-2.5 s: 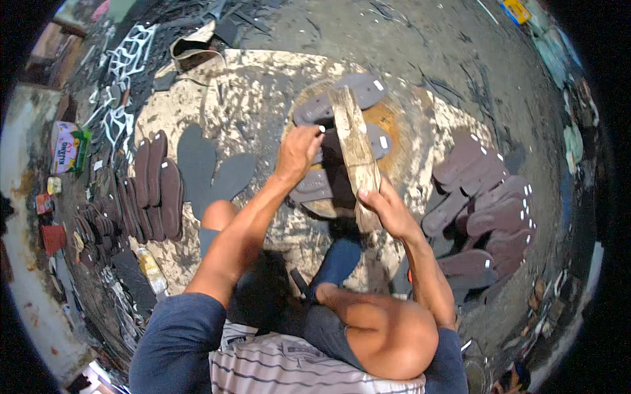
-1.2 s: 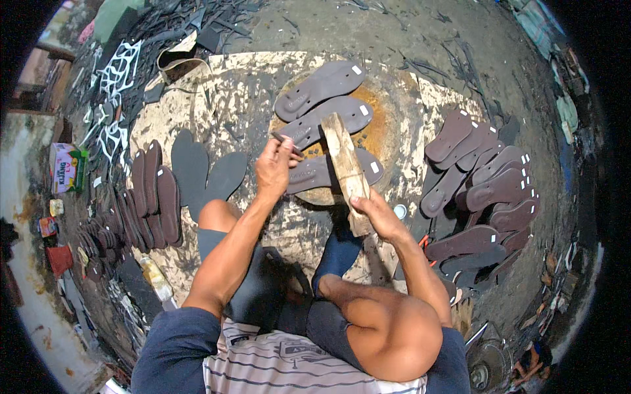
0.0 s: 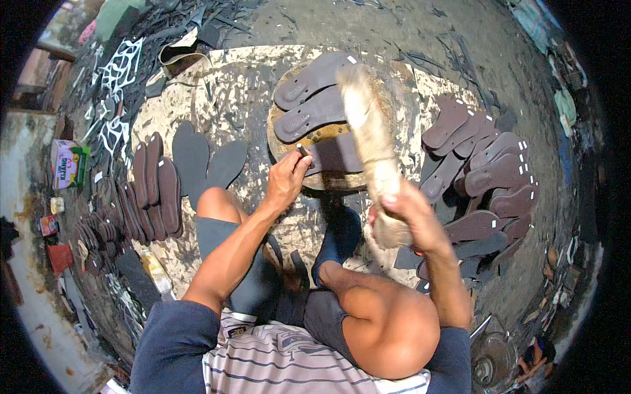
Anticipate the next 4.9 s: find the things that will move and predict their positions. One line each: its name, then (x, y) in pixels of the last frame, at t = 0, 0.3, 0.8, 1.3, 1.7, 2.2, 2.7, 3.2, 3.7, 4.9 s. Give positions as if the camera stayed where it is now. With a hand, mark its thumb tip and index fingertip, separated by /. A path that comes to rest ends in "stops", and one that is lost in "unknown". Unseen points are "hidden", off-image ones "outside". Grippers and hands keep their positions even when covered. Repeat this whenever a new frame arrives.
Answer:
wooden club: (375, 153) (336, 183) (355, 152) (387, 130) (390, 130) (394, 136) (402, 134) (402, 130) (398, 131) (384, 124)
brown sandal sole: (317, 112) (317, 112) (317, 112) (331, 107) hidden hidden hidden hidden hidden hidden
brown sandal sole: hidden hidden hidden hidden hidden hidden hidden hidden (171, 135) (175, 116)
left hand: (308, 159)/(305, 156) (316, 172)/(315, 162) (344, 211)/(344, 198) (306, 136)/(307, 106) (301, 104)/(297, 68) (375, 107)/(372, 90) (153, 195)/(131, 201) (148, 213)/(124, 222) (200, 171)/(173, 153) (187, 151)/(167, 130)
right hand: (385, 199)/(371, 189) (356, 224)/(365, 192) (347, 199)/(362, 174) (370, 162)/(381, 151) (369, 151)/(378, 147) (374, 150)/(392, 151) (395, 154)/(398, 150) (396, 148)/(397, 149) (395, 151)/(404, 147) (370, 145)/(375, 141)

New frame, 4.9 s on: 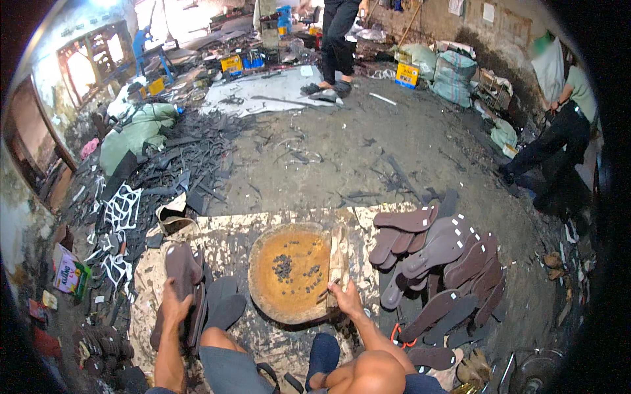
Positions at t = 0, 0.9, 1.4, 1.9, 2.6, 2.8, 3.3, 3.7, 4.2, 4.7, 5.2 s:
wooden club: (338, 264) (361, 274) (344, 275) (347, 293) (361, 264) (417, 252) (347, 299) (354, 261) (326, 267) (333, 274) (375, 208)
small metal hole punch: hidden hidden (303, 292) (290, 279) (311, 275) (314, 276) (295, 257) (300, 248) (289, 236) (279, 225) (284, 226)
brown sandal sole: (180, 271) (279, 244) stops
brown sandal sole: hidden (298, 268) (285, 255) stops
left hand: (190, 299)/(172, 280) (297, 313)/(298, 295) (315, 301)/(314, 302) (297, 283)/(295, 281) (320, 281)/(317, 279) (320, 283)/(318, 279) (298, 255)/(301, 257) (304, 250)/(303, 251) (307, 264)/(306, 258) (280, 222)/(281, 227) (288, 229)/(286, 228)
right hand: (330, 283)/(335, 279) (353, 296)/(355, 288) (340, 307)/(341, 299) (346, 304)/(346, 302) (365, 292)/(361, 287) (391, 291)/(390, 272) (351, 318)/(349, 311) (361, 285)/(356, 283) (337, 289)/(337, 281) (338, 287)/(335, 287) (337, 233)/(339, 221)

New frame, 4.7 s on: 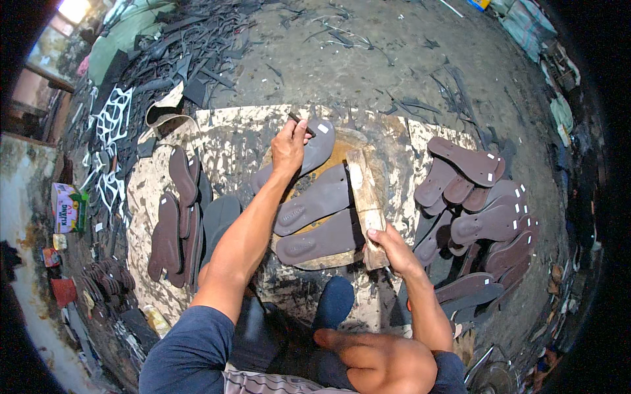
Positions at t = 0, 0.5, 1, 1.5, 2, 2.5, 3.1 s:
wooden club: (367, 207) (480, 165) (342, 162) (376, 177) (470, 236) (335, 188) (316, 193)
small metal hole punch: (301, 124) (308, 127) (278, 125) (271, 152) (286, 152) (286, 165) hidden
left hand: (303, 121)/(304, 127) (314, 133)/(311, 130) (291, 126)/(291, 128) (276, 150)/(279, 152) (292, 162)/(289, 157) (284, 161)/(287, 163) (297, 175)/(295, 165)
right hand: (370, 230)/(365, 223) (406, 184)/(407, 155) (353, 183)/(348, 181) (380, 205)/(373, 202) (369, 219)/(375, 182) (341, 208)/(336, 202) (336, 227)/(337, 213)

